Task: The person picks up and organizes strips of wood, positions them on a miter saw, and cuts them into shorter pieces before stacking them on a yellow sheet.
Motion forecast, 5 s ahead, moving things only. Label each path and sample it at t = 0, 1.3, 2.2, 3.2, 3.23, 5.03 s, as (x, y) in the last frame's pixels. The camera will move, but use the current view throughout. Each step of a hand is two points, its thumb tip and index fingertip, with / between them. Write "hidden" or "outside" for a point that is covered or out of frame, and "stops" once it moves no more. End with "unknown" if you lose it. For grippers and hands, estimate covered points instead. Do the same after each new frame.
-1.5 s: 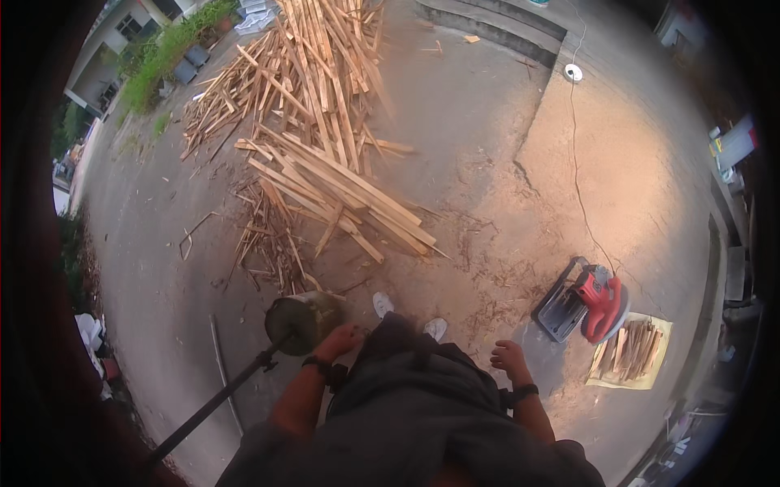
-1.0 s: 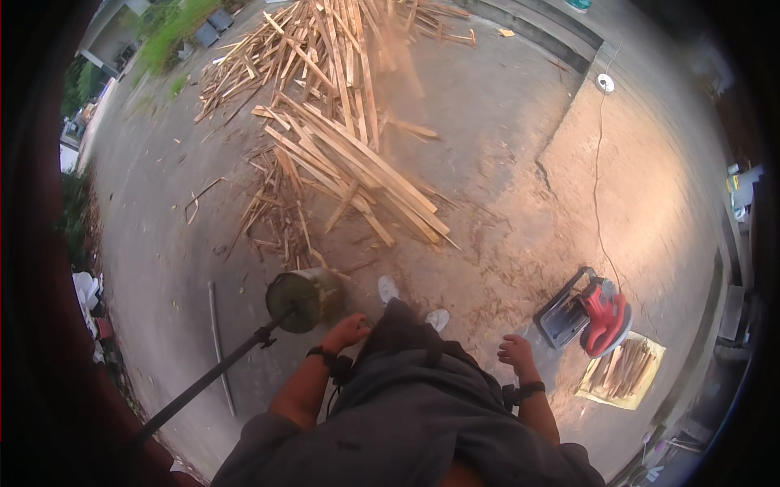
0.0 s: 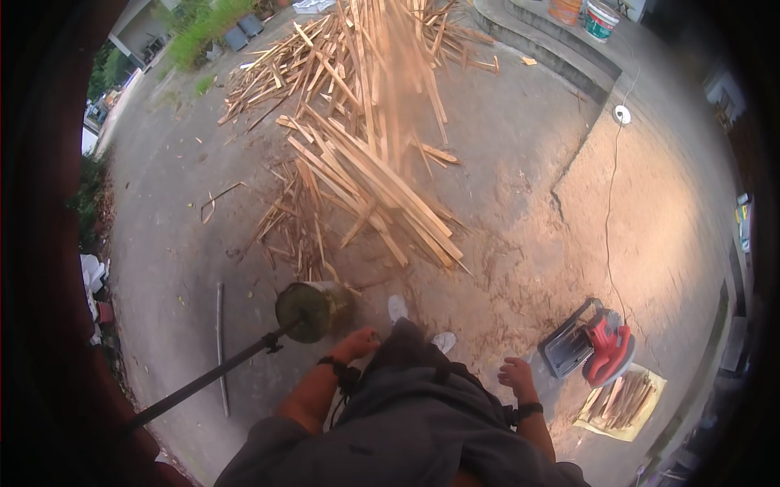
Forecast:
bundle of long wood strips: (385, 191) (385, 191) (385, 191) (385, 191) (385, 191) (399, 211)
left hand: (378, 343)/(372, 331) (379, 337)/(374, 324) (367, 325)/(362, 313) (379, 265)/(379, 260) (381, 260)/(379, 255) (422, 260)/(424, 257)
right hand: (500, 366)/(501, 358) (500, 361)/(500, 353) (498, 361)/(497, 354) (481, 297)/(479, 296) (479, 290)/(477, 290) (426, 252)/(427, 239)

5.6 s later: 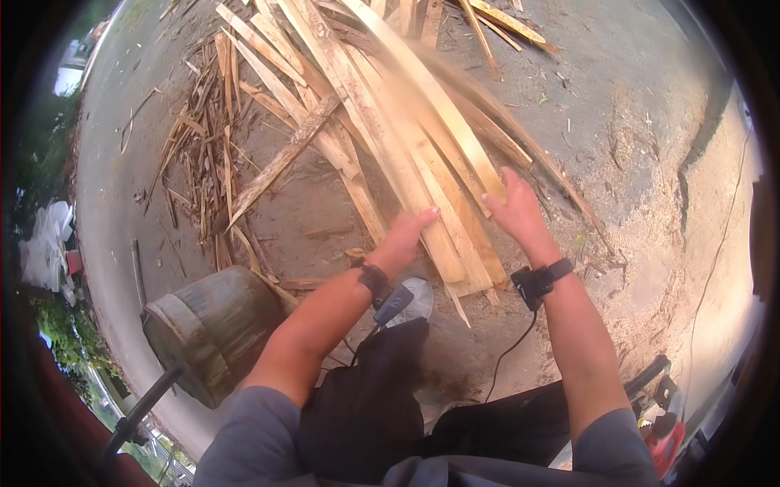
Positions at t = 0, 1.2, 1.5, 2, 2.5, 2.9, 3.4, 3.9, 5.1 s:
bundle of long wood strips: (380, 134) (377, 121) (390, 124) (391, 135) (383, 139) (379, 131) (377, 139) (388, 152) (474, 212)
left hand: (433, 210)/(436, 201) (435, 233)/(430, 213) (436, 219)/(433, 203) (432, 212)/(431, 202) (431, 211)/(418, 199) (439, 209)/(420, 194) (425, 223)/(426, 206) (419, 219)/(428, 212) (509, 308)/(498, 313)
right hand: (484, 203)/(500, 171) (538, 189)/(545, 164) (550, 200)/(552, 193) (516, 246)/(523, 224) (448, 230)/(441, 197) (491, 161)/(498, 133) (464, 225)/(470, 198) (452, 273)/(470, 214) (530, 335)/(537, 288)

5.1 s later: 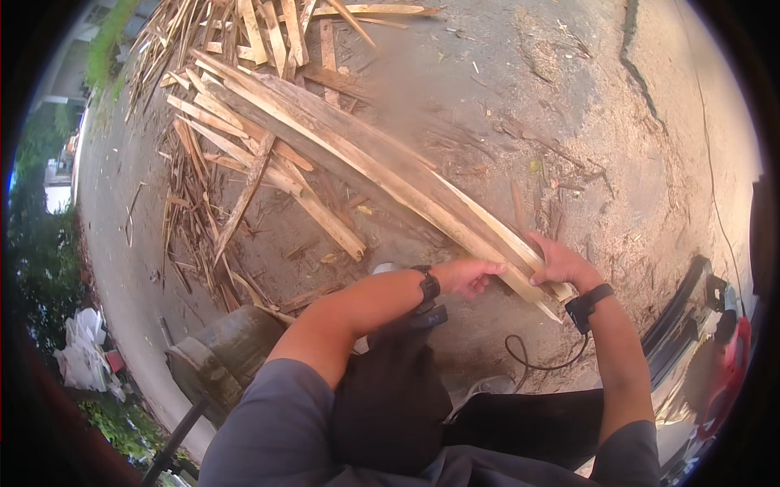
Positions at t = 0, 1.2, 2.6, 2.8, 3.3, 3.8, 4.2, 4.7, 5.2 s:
bundle of long wood strips: (384, 168) (436, 198) (562, 285) (587, 304) (621, 358) (635, 384) (637, 380) (626, 361) (626, 362)
left hand: (498, 263)/(495, 274) (441, 215)/(475, 191) (528, 282)/(566, 250) (552, 311)/(587, 278) (610, 369)/(629, 342) (625, 389)/(639, 370) (634, 391)/(646, 375) (641, 392)/(660, 372) (629, 375)/(651, 377)
right hand: (530, 283)/(523, 234) (446, 279)/(442, 276) (553, 305)/(554, 279) (577, 327)/(585, 298) (618, 373)/(620, 350) (640, 412)/(646, 391) (644, 405)/(650, 388) (642, 397)/(647, 380) (650, 394)/(653, 377)

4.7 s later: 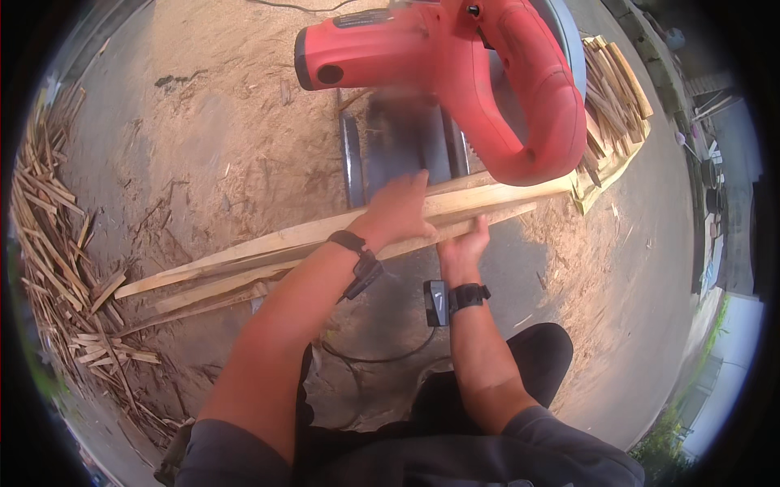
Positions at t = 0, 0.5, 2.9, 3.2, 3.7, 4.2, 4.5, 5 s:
bundle of long wood strips: (360, 234) (349, 239) (287, 249) (271, 253) (282, 255) (320, 216) (347, 159) (381, 146)
left hand: (425, 231)/(422, 186) (369, 244)/(396, 211) (397, 222)/(414, 189) (403, 228)/(416, 190) (402, 232)/(412, 198) (394, 215)/(416, 172) (379, 160)/(411, 129) (384, 167)/(418, 134)

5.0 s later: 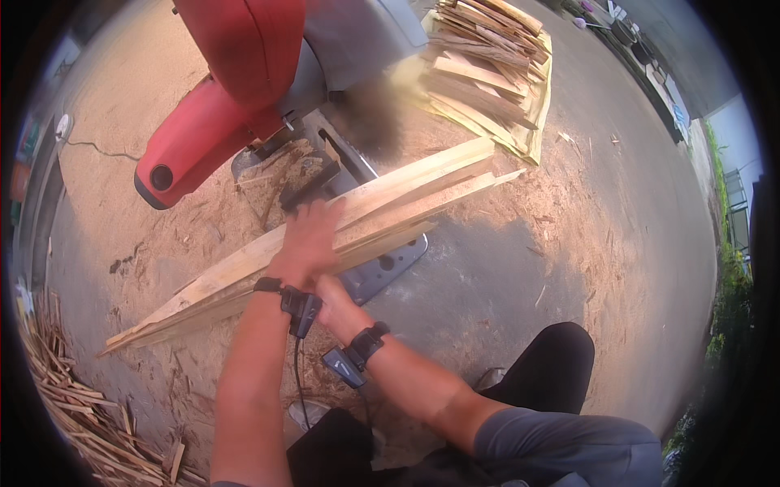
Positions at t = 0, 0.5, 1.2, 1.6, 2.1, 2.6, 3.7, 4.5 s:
bundle of long wood strips: (317, 234) (332, 226) (333, 236) (333, 238) (331, 239) (332, 235) (333, 241) (313, 246)
left hand: (330, 252)/(341, 204) (324, 262)/(321, 214) (311, 248)/(303, 204) (314, 262)/(315, 212) (305, 244)/(317, 211) (300, 249)/(311, 215) (311, 299)/(309, 239) (343, 281)/(329, 226)
right hand: (311, 267)/(296, 269) (339, 256)/(332, 268) (414, 240)/(418, 232) (459, 222)/(469, 215) (405, 218)/(419, 210) (494, 179)/(497, 179) (495, 206)/(493, 207) (451, 165)/(456, 170)

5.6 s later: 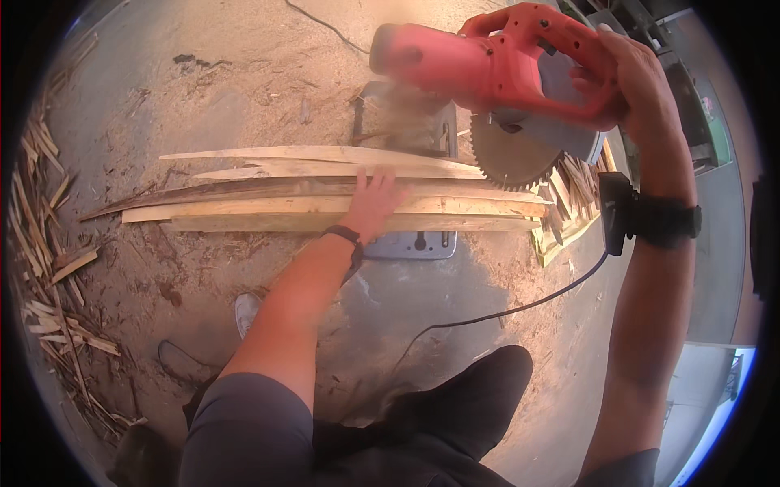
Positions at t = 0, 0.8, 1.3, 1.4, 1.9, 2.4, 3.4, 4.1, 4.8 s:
bundle of long wood strips: (341, 191) (336, 196) (340, 189) (340, 188) (336, 185) (321, 183) (327, 186) (328, 184) (332, 231)
red miter saw: (506, 79) (482, 117) (488, 117) (485, 121) (472, 139) (460, 155) (497, 120) (489, 123) (489, 123)
left hand: (380, 211)/(404, 181) (375, 226)/(403, 183) (376, 220)/(403, 177) (375, 220)/(403, 175) (374, 218)/(401, 172) (375, 209)/(403, 171) (371, 218)/(397, 170) (348, 162)/(342, 130) (323, 246)/(330, 214)
right hand: (604, 25)/(583, 34) (534, 90)/(516, 105) (535, 89)/(523, 98) (530, 98)/(515, 104) (514, 146)/(501, 137) (492, 193)/(493, 175) (610, 166)/(601, 142) (325, 226)/(323, 226) (328, 247)/(316, 234)

